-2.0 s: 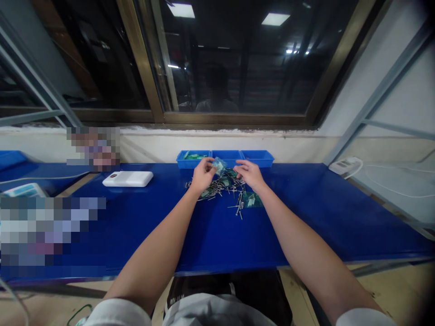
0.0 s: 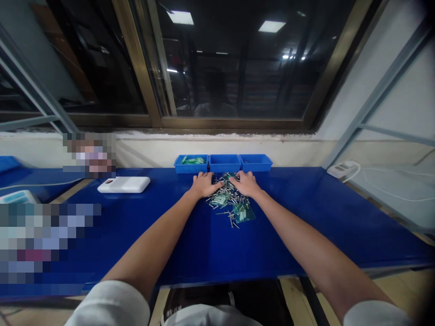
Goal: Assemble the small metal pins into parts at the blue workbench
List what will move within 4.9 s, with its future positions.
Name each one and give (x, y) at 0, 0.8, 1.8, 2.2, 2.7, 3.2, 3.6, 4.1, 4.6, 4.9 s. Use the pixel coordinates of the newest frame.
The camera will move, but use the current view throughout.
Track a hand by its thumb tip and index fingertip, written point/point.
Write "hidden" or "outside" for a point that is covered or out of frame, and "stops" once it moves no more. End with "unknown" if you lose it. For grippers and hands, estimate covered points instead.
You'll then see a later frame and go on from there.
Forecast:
small green plastic packet: (220, 198) (225, 199) (221, 189) hidden hidden hidden hidden hidden hidden hidden
flat green plastic packet: (243, 212) (234, 202) (233, 196) stops
left hand: (224, 182)/(215, 175) (230, 221)/(221, 181) (226, 200)/(220, 175) (229, 198)/(222, 174) (228, 184)/(226, 177) (225, 179)/(225, 180) (222, 178)/(223, 179) (215, 175)/(215, 171) (215, 177)/(212, 171) (217, 178)/(214, 174)
right hand: (230, 178)/(236, 177) (229, 214)/(238, 180) (229, 179)/(232, 176) (231, 175)/(230, 176) (229, 173)/(229, 173) (229, 172)/(230, 173) (228, 177)/(228, 178) (251, 158)/(245, 168) (251, 166)/(249, 166) (244, 176)/(241, 172)

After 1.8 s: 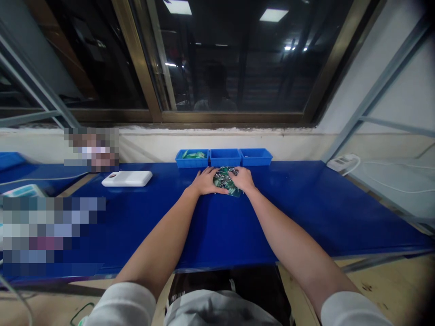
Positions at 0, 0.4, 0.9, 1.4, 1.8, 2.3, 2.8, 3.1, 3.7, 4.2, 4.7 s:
left hand: (226, 193)/(221, 169) (229, 192)/(222, 168) (228, 178)/(227, 170) (225, 173)/(226, 174) (223, 172)/(224, 173) (216, 169)/(215, 165) (216, 171)/(213, 165) (218, 171)/(215, 168) (221, 172)/(221, 167) (227, 175)/(227, 172) (221, 172)/(222, 173)
right hand: (230, 173)/(233, 170) (232, 169)/(231, 170) (230, 167)/(229, 167) (230, 166)/(231, 167) (229, 170)/(229, 171) (251, 152)/(245, 162) (251, 160)/(249, 160) (245, 170)/(241, 166) (243, 166)/(240, 163) (225, 168)/(228, 169) (227, 172)/(227, 170)

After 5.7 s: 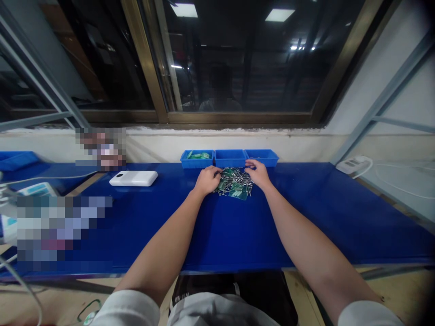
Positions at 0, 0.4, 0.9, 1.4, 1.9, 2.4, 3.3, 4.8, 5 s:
small green plastic packet: hidden (226, 179) (228, 172) (230, 169) (229, 168) (228, 169) (202, 156) stops
left hand: (219, 174)/(223, 172) (228, 189)/(225, 180) (230, 176)/(225, 176) (229, 173)/(228, 166) (226, 171)/(227, 167) (229, 171)/(222, 162) (205, 161)/(199, 151) (223, 171)/(224, 169) (225, 170)/(225, 168)
right hand: (246, 169)/(244, 161) (238, 176)/(236, 173) (232, 177)/(231, 173) (231, 171)/(231, 171) (231, 171)/(232, 170) (233, 172)/(231, 163) (238, 170)/(236, 169) (230, 175)/(227, 171) (230, 175)/(228, 170)

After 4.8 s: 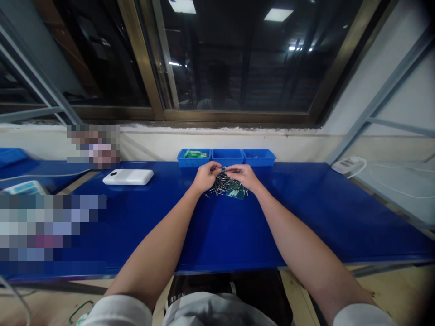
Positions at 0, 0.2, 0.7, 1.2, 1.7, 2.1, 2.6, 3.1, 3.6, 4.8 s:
left hand: (220, 170)/(222, 168) (222, 170)/(222, 167) (215, 163)/(214, 161) (213, 168)/(216, 165) (217, 178)/(219, 178) (215, 171)/(217, 173) (222, 168)/(222, 168) (211, 172)/(217, 169) (216, 178)/(217, 179) (225, 171)/(225, 173)
right hand: (227, 174)/(225, 171) (228, 174)/(225, 169) (232, 167)/(235, 173) (239, 166)/(239, 159) (243, 170)/(240, 168) (235, 173)/(232, 170) (236, 169)/(234, 171) (250, 163)/(256, 152) (245, 167)/(246, 159) (231, 170)/(231, 170)

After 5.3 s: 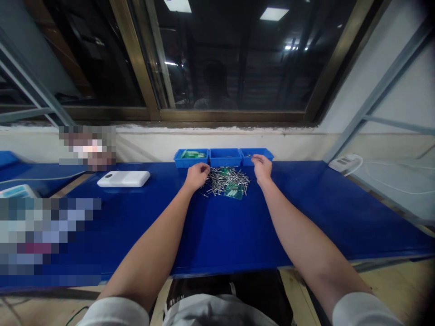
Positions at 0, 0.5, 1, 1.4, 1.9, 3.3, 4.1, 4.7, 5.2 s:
left hand: (209, 169)/(210, 168) (211, 174)/(214, 173) (215, 177)/(219, 175) (216, 179)/(220, 178) (219, 179)/(220, 181) (222, 166)/(221, 168) (206, 162)/(205, 163) (215, 175)/(218, 174) (217, 175)/(219, 173)
right hand: (253, 159)/(253, 156) (249, 162)/(256, 151) (225, 177)/(223, 175) (224, 180)/(222, 178) (224, 180)/(222, 180) (224, 172)/(225, 175) (249, 160)/(248, 158) (233, 174)/(233, 175) (231, 173)/(231, 175)

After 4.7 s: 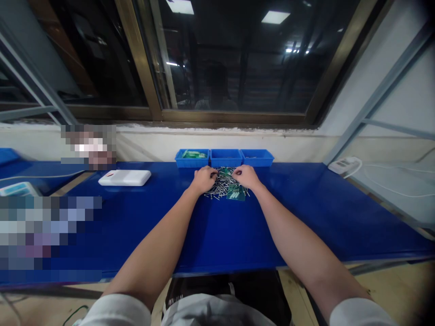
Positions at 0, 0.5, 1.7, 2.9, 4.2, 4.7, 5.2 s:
left hand: (216, 176)/(219, 174) (217, 175)/(220, 173) (219, 168)/(219, 174) (216, 175)/(218, 174) (222, 170)/(221, 178) (214, 169)/(217, 168) (218, 176)/(220, 173)
right hand: (234, 175)/(233, 176) (232, 173)/(231, 176) (239, 164)/(236, 165) (233, 172)/(233, 174) (232, 170)/(231, 171) (254, 160)/(252, 156) (237, 174)/(236, 174)

